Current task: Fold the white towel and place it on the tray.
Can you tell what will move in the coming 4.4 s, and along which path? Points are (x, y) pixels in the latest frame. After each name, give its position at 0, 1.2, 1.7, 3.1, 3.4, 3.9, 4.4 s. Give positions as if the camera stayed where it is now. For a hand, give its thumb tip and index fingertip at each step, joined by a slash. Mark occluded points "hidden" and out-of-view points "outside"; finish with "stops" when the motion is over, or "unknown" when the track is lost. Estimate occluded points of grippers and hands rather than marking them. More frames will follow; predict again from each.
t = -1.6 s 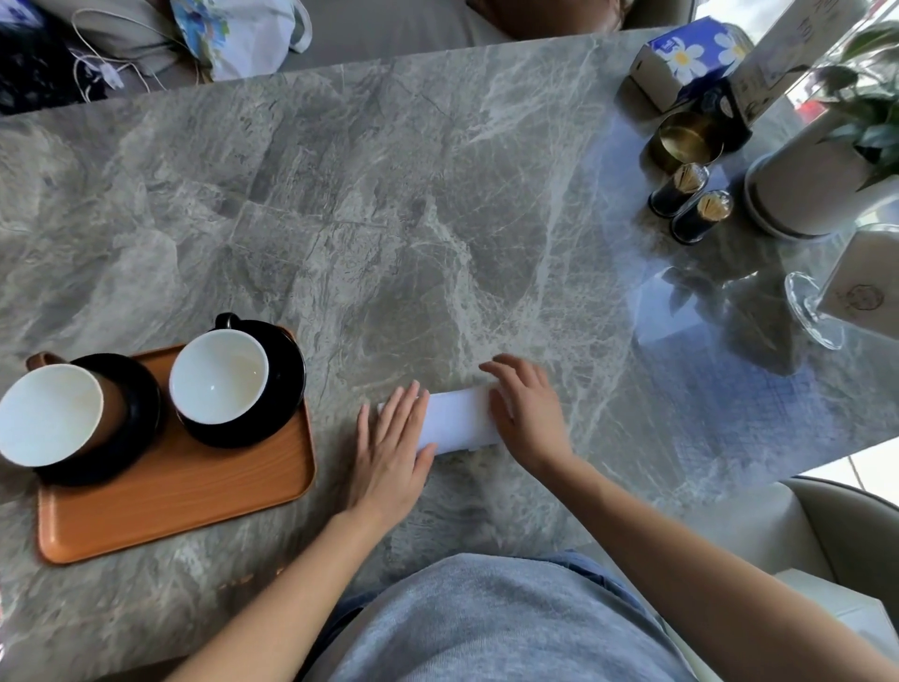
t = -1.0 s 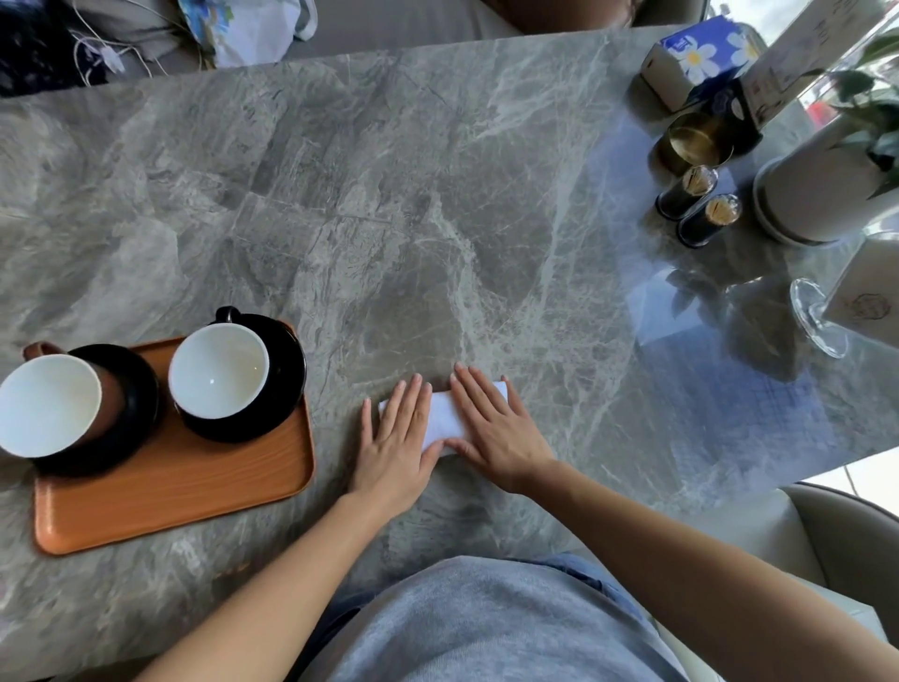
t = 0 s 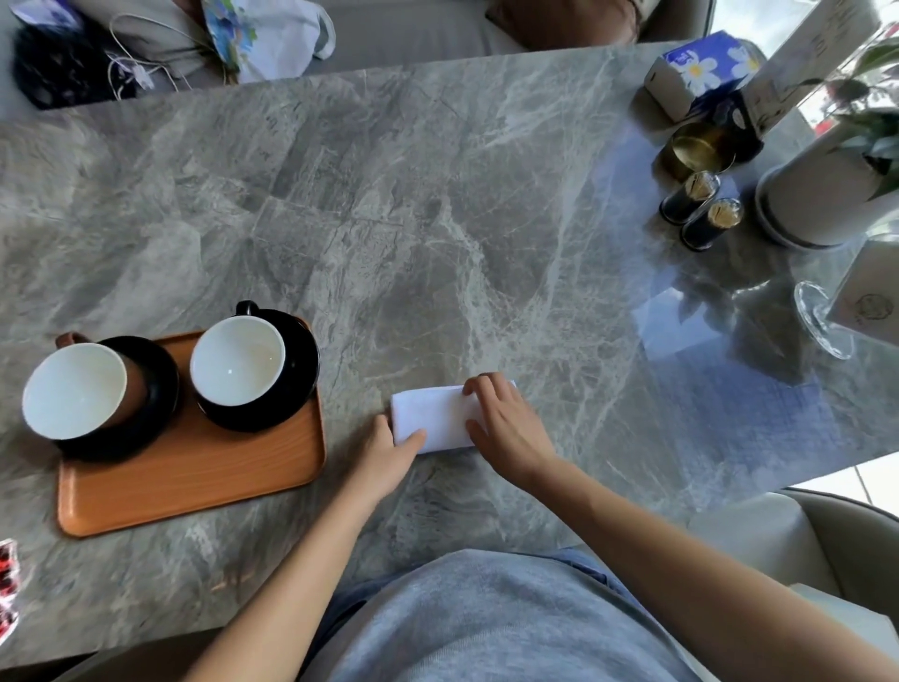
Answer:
white folded towel: (449, 416) (254, 491) (231, 470) (223, 465) (219, 467) (218, 470) (211, 465)
left hand: (420, 429)/(398, 423) (215, 470)/(212, 468) (198, 462)/(197, 449) (227, 510)/(206, 438) (220, 511)/(206, 437) (208, 516)/(199, 447) (205, 510)/(195, 445)
right hand: (474, 420)/(468, 392) (305, 454)/(300, 448) (281, 441)/(279, 432) (268, 475)/(300, 418) (266, 477)/(295, 417) (267, 490)/(290, 429) (264, 491)/(288, 428)

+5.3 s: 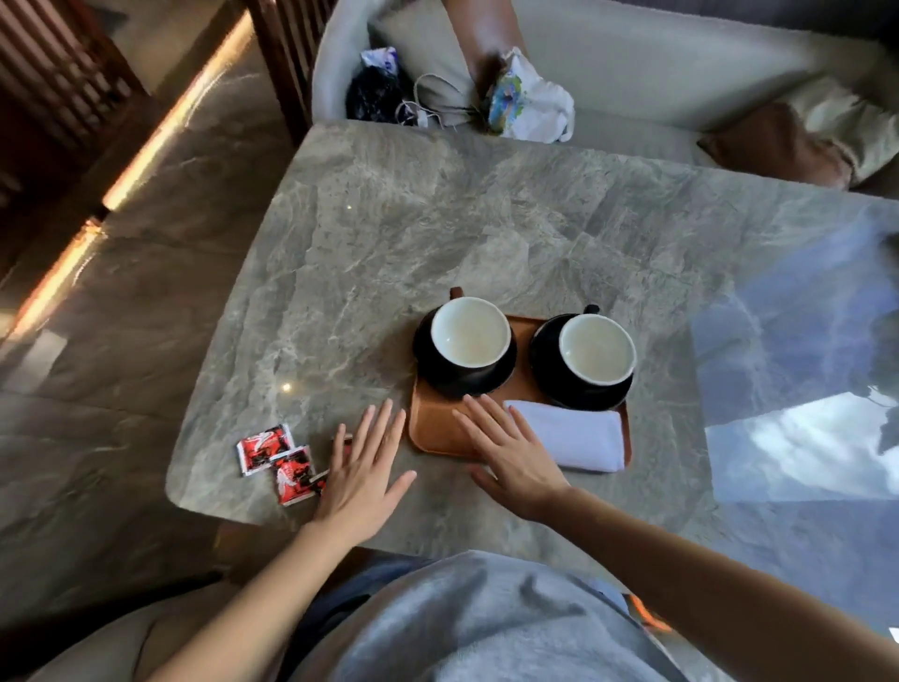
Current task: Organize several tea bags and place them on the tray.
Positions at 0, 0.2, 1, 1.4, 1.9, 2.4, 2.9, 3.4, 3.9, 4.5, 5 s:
red and black tea bag: (322, 484) (323, 484) (328, 485) (331, 490) (333, 506) (325, 518) (290, 555) (283, 531) hidden hidden hidden
red and black tea bag: (352, 452) (352, 452) (359, 453) (339, 435) (324, 487) (307, 496) (272, 539) (266, 509) hidden hidden hidden
red and black tea bag: (294, 475) (294, 475) (294, 475) (294, 475) (294, 475) (293, 472) (307, 474) (282, 480) (253, 536) (273, 520) hidden
red and black tea bag: (264, 449) (264, 449) (264, 449) (264, 449) (264, 449) (264, 449) (264, 449) (264, 449) (256, 453) (298, 434) (348, 466)
left hand: (413, 469)/(398, 409) (367, 487)/(341, 432) (318, 479)/(321, 467) (311, 461)/(311, 459) (318, 487)/(321, 478) (319, 504)/(321, 477) (281, 537)/(288, 517) (273, 509)/(280, 493) (258, 529)/(256, 506) (239, 502)/(271, 487) (367, 464)/(373, 446)
right hand: (469, 464)/(457, 408) (417, 461)/(401, 409) (366, 431)/(363, 424) (339, 410)/(339, 412) (312, 464)/(307, 466) (293, 448)/(298, 452) (301, 473)/(297, 434) (271, 462)/(273, 460) (266, 445)/(221, 438) (303, 424)/(286, 419) (324, 444)/(307, 446)

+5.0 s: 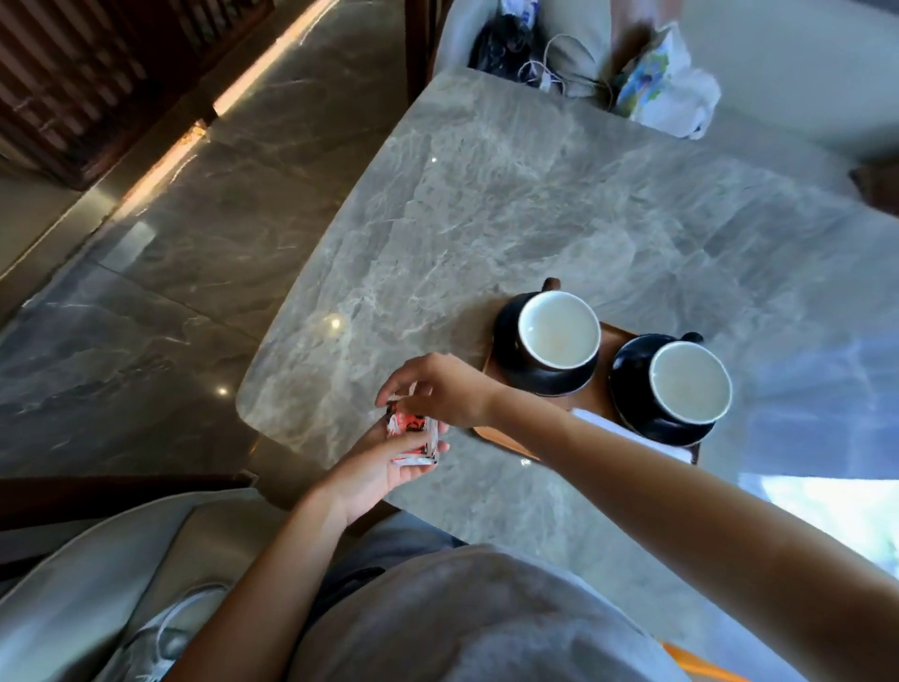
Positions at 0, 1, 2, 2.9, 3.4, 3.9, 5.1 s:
red and black tea bag: (412, 430) (489, 417) (484, 421) (497, 402) (500, 413) (502, 422) (507, 423)
left hand: (433, 436)/(440, 419) (511, 415)/(525, 404) (497, 415)/(504, 407) (496, 392)/(506, 390) (492, 409)/(496, 390) (493, 407)/(498, 386) (515, 438)/(527, 402)
right hand: (397, 405)/(380, 401) (485, 430)/(479, 354) (513, 435)/(485, 386) (482, 418)/(502, 381) (490, 429)/(505, 385) (528, 428)/(521, 389) (548, 391)/(507, 411)

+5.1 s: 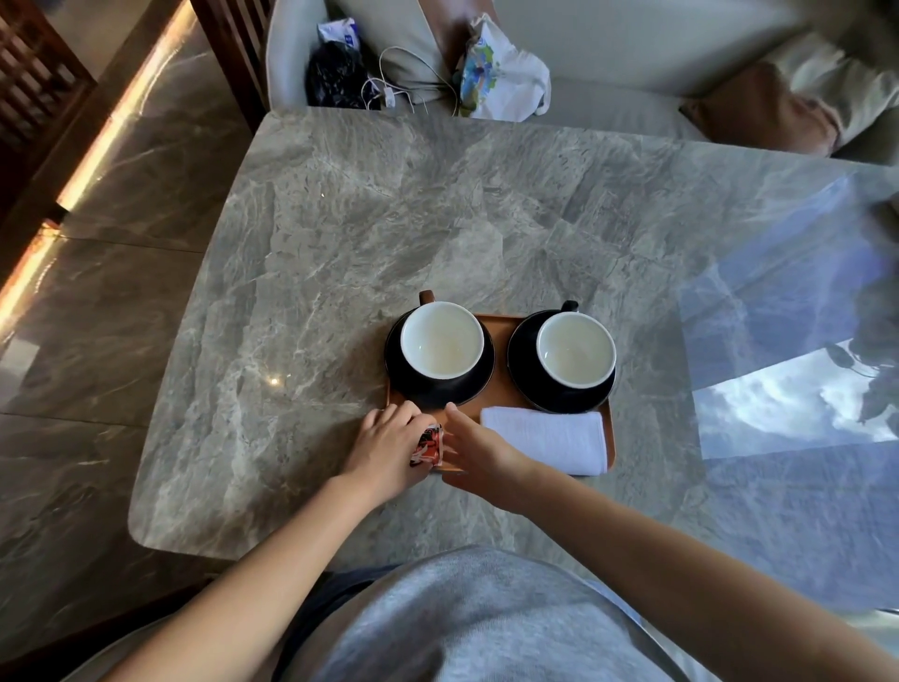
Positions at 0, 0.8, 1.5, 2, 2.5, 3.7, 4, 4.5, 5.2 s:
left hand: (434, 459)/(437, 419) (429, 461)/(436, 414) (419, 461)/(424, 409) (427, 449)/(414, 398) (414, 349)/(410, 332) (505, 322)/(504, 298) (550, 351)/(534, 330) (544, 351)/(537, 335) (538, 366)/(523, 342)
right hand: (444, 406)/(416, 437) (439, 411)/(414, 434) (437, 410)/(412, 436) (445, 404)/(439, 407) (479, 331)/(469, 320) (604, 331)/(612, 307) (603, 354)/(596, 336) (601, 349)/(594, 330) (608, 353)/(604, 342)

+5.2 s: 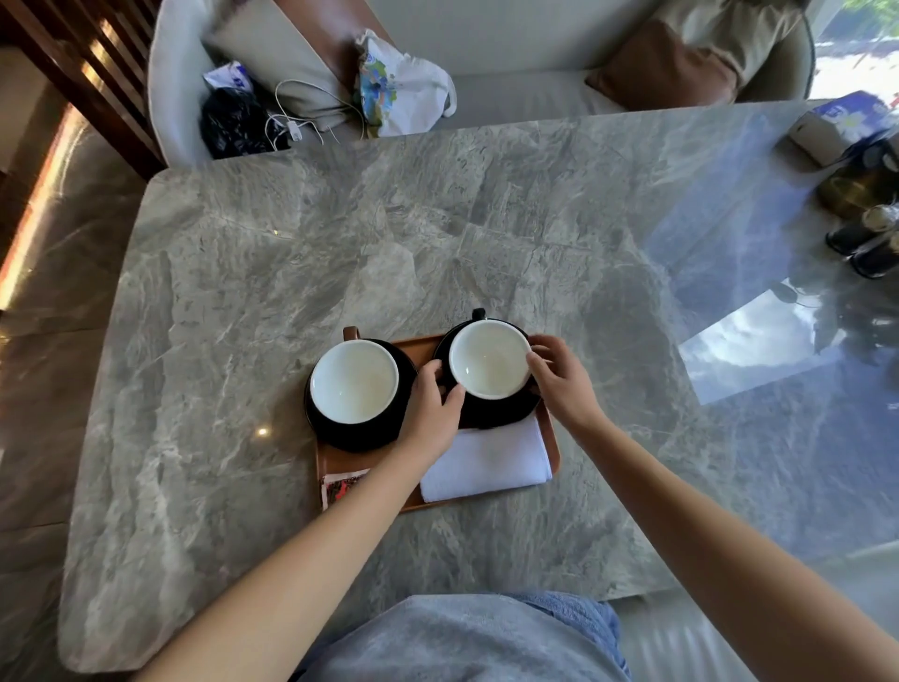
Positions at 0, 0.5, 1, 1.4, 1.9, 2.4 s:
left hand: (460, 385)/(444, 361) (450, 480)/(465, 437) (442, 482)/(455, 441) (443, 478)/(458, 435) (442, 476)/(457, 426) (441, 477)/(456, 427)
right hand: (529, 355)/(525, 344) (528, 454)/(532, 437) (516, 455)/(518, 438) (516, 449)/(516, 430) (511, 472)/(497, 421) (512, 479)/(503, 425)

